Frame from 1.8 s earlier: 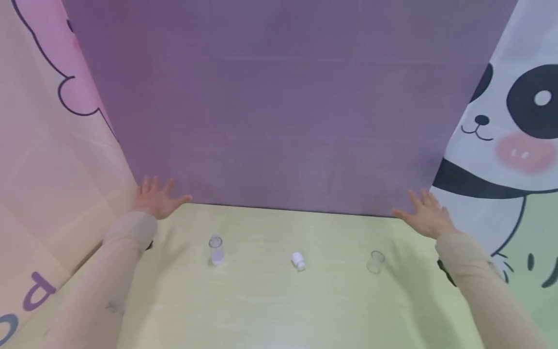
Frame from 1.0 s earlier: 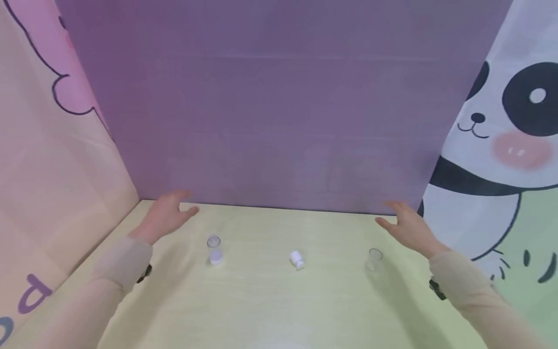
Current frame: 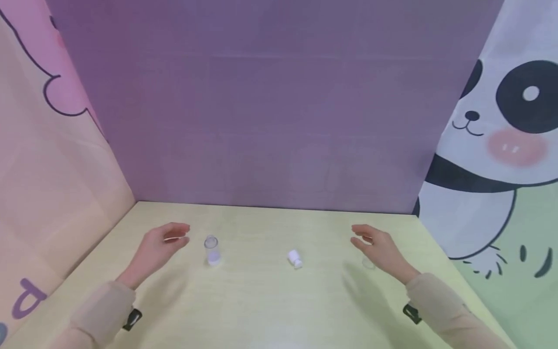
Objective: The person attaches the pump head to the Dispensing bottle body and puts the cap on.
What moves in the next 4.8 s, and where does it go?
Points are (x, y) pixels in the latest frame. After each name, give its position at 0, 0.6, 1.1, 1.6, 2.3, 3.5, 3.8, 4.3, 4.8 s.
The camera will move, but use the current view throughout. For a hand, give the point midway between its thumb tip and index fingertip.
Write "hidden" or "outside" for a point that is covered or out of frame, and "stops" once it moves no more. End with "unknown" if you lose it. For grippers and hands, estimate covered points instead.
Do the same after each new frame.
clear dispensing bottle body: (212, 250) (212, 250) (212, 250) (212, 250) (213, 250) (213, 251) (213, 250) (217, 249) (224, 246)
left hand: (191, 231) (195, 248) (198, 260) (205, 258) (214, 254) (214, 254) (215, 254) (220, 252) (226, 248)
right hand: (353, 232) (341, 244) (330, 252) (319, 257) (304, 261) (294, 261) (296, 259) (299, 254) (302, 253)

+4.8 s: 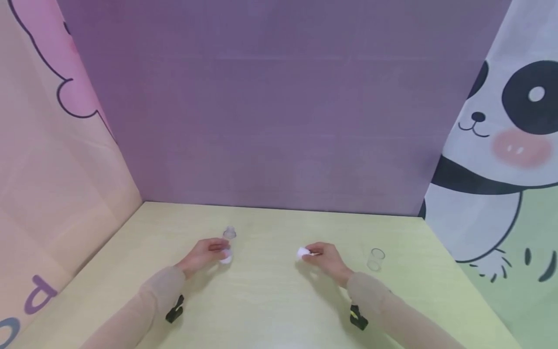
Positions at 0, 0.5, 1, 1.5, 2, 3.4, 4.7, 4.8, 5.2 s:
clear dispensing bottle body: (228, 244) (240, 244) (246, 246) (253, 250) (259, 250) (271, 257) stops
white pump head: (304, 253) (309, 247) (310, 245) (308, 244) (304, 244) (296, 244) (292, 248) stops
left hand: (230, 247) (240, 245) (245, 247) (252, 249) (259, 251) (271, 256) stops
right hand: (305, 253) (309, 245) (310, 245) (307, 243) (303, 243) (294, 243) (290, 248) stops

